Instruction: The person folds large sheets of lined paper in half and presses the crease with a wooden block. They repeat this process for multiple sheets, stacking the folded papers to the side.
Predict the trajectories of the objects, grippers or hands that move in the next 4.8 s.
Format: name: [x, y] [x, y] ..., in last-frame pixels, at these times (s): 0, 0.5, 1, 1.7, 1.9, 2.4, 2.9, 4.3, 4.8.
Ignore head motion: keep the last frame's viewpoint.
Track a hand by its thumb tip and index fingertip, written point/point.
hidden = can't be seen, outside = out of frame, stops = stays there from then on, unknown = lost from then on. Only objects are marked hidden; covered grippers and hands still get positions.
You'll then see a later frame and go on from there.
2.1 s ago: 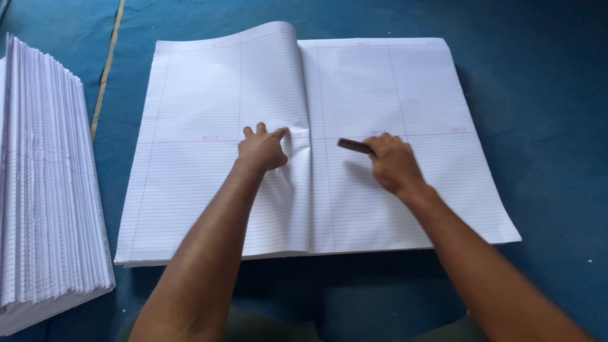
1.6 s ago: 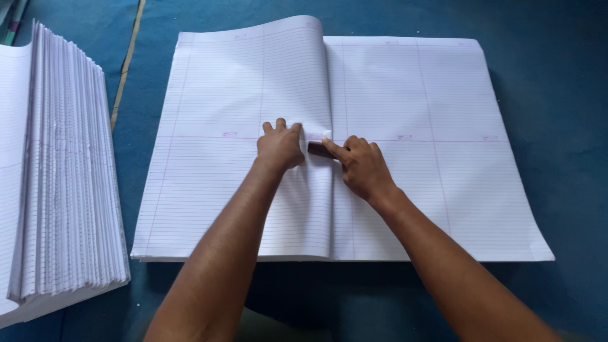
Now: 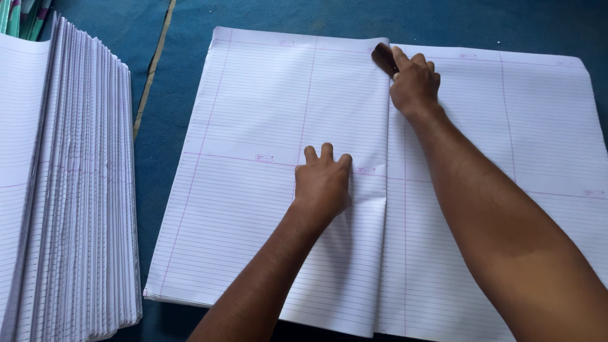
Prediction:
dark wooden block: [390, 67] [396, 51] [392, 63] [390, 104] [388, 115] [384, 144] [379, 176] [380, 250] [441, 174]
folded bunch of lined paper sheets: [285, 163] [284, 168] [284, 164] [285, 147] [285, 143] [284, 134] [287, 128] [285, 118] [284, 119]
left hand: [332, 189]/[341, 168] [332, 195]/[341, 173] [333, 190]/[343, 164] [343, 185]/[339, 135] [344, 178]/[336, 136] [324, 186]/[333, 132] [326, 177]/[312, 140] [322, 162]/[305, 137] [323, 162]/[305, 136]
right hand: [397, 76]/[397, 48] [401, 65]/[409, 34] [398, 72]/[397, 45] [388, 108]/[380, 84] [387, 118]/[378, 96] [382, 141]/[366, 119] [379, 172]/[360, 151] [384, 232]/[356, 224] [433, 171]/[429, 144]

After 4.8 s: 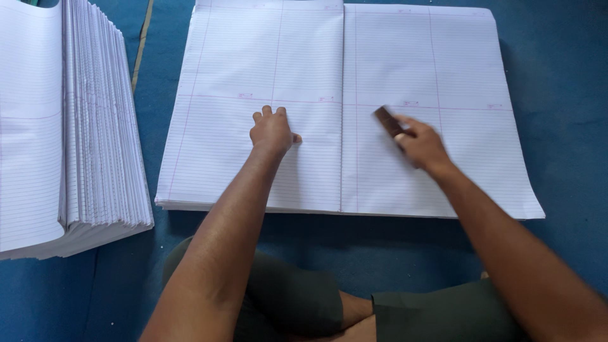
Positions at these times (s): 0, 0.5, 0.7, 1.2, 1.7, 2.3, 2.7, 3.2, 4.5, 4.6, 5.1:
dark wooden block: [395, 128] [442, 127] [453, 141] stops
folded bunch of lined paper sheets: [259, 101] [260, 101] [262, 102] [268, 105] [280, 107] [331, 107] [336, 107] [320, 107] [313, 104] stops
left hand: [300, 140]/[281, 116] [301, 141]/[282, 118] [303, 143]/[284, 122] [308, 148]/[289, 125] [291, 132]/[273, 111] [245, 114]/[239, 118] [244, 119]/[245, 116] [253, 121]/[250, 115] [286, 123]/[264, 117] [286, 123]/[265, 116] [273, 124]/[267, 118]
right hand: [399, 139]/[395, 116] [446, 134]/[443, 131] [406, 119]/[407, 123] [348, 105]/[353, 115] [361, 104]/[360, 112] [414, 104]/[411, 114] [410, 87]/[406, 101] [355, 106]/[355, 90] [309, 116]/[332, 85] [327, 101]/[340, 79] [323, 106]/[332, 80]

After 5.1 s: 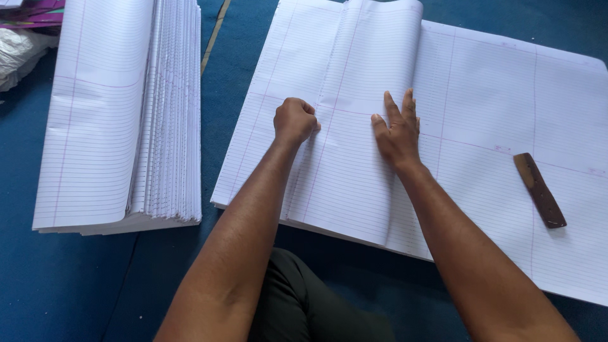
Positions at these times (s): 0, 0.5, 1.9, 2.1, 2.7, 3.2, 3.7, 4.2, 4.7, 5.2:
dark wooden block: [540, 190] [540, 190] [540, 190] [540, 190] [540, 190] [540, 190] [540, 190] [520, 185] [514, 180] [442, 130]
folded bunch of lined paper sheets: [361, 115] [360, 115] [358, 117] [359, 117] [359, 119] [356, 121] [350, 118] [341, 114] stops
left hand: [318, 124]/[313, 117] [316, 119]/[315, 116] [315, 115]/[311, 116] [311, 114]/[308, 115] [333, 123]/[333, 120] [360, 138]/[341, 109] [353, 153]/[345, 101] [345, 146]/[339, 97] [344, 145]/[338, 96] [347, 147]/[358, 101]
right hand: [374, 117]/[387, 93] [371, 120]/[384, 98] [367, 125]/[380, 102] [367, 125]/[379, 102] [361, 128]/[375, 102] [355, 130]/[370, 103] [385, 129]/[395, 104] [489, 158]/[504, 136] [500, 186]/[512, 178] [429, 139]/[426, 129]

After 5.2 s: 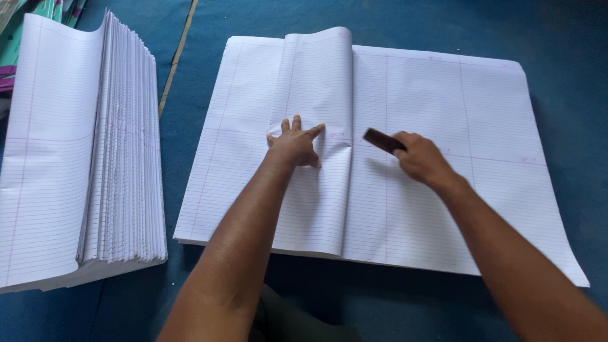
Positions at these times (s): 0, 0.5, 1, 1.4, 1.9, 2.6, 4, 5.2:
dark wooden block: [391, 145] [351, 156] [343, 139] [343, 119] [347, 92] [357, 66] [348, 117] [344, 179]
folded bunch of lined paper sheets: [311, 136] [312, 141] [307, 146] [309, 152] [312, 164] [314, 172] [310, 151] [307, 138]
left hand: [319, 168]/[324, 124] [319, 175]/[321, 128] [316, 183]/[313, 132] [315, 188]/[313, 136] [312, 197]/[315, 144] [312, 203]/[319, 152] [312, 185]/[306, 133] [299, 168]/[285, 140]
right hand: [394, 150]/[390, 142] [358, 163]/[345, 145] [355, 148]/[343, 128] [354, 127]/[345, 109] [356, 102]/[352, 82] [364, 74]/[370, 56] [350, 127]/[344, 109] [349, 185]/[334, 169]

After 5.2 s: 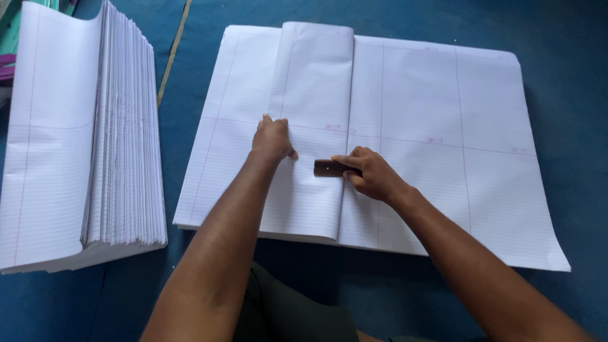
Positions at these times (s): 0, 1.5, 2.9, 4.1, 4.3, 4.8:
dark wooden block: [341, 168] [334, 215] [442, 162] [461, 172] stops
folded bunch of lined paper sheets: [306, 128] [295, 113] [289, 119] [339, 96] [331, 107] [324, 115]
left hand: [297, 158]/[284, 130] [273, 146]/[274, 142] [332, 152]/[310, 124] [321, 75]/[325, 69] [302, 96]/[307, 91] [301, 153]/[295, 151]
right hand: [347, 175]/[332, 158] [335, 210]/[318, 200] [437, 162]/[447, 144] [366, 121]/[360, 133] [358, 133]/[360, 146] [350, 148]/[360, 156]

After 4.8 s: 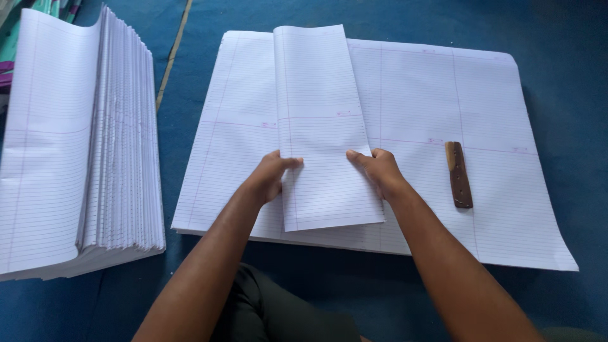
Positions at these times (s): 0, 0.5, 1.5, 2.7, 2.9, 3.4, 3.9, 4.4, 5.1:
folded bunch of lined paper sheets: [322, 122] [313, 119] [90, 78] [72, 131] [79, 132] [74, 135] [61, 128] stops
left hand: [301, 159]/[294, 158] [285, 157]/[273, 142] [130, 112]/[125, 103] [112, 168]/[81, 155] [111, 165]/[79, 148] [100, 173]/[80, 156] [121, 131]/[69, 114] [234, 105]/[213, 81] [344, 181]/[343, 171]
right hand: [349, 154]/[359, 162] [334, 155]/[346, 144] [191, 109]/[205, 90] [163, 158]/[193, 128] [165, 160]/[199, 132] [163, 167]/[196, 140] [180, 138]/[217, 132] [274, 127]/[299, 119] [425, 165]/[444, 159]

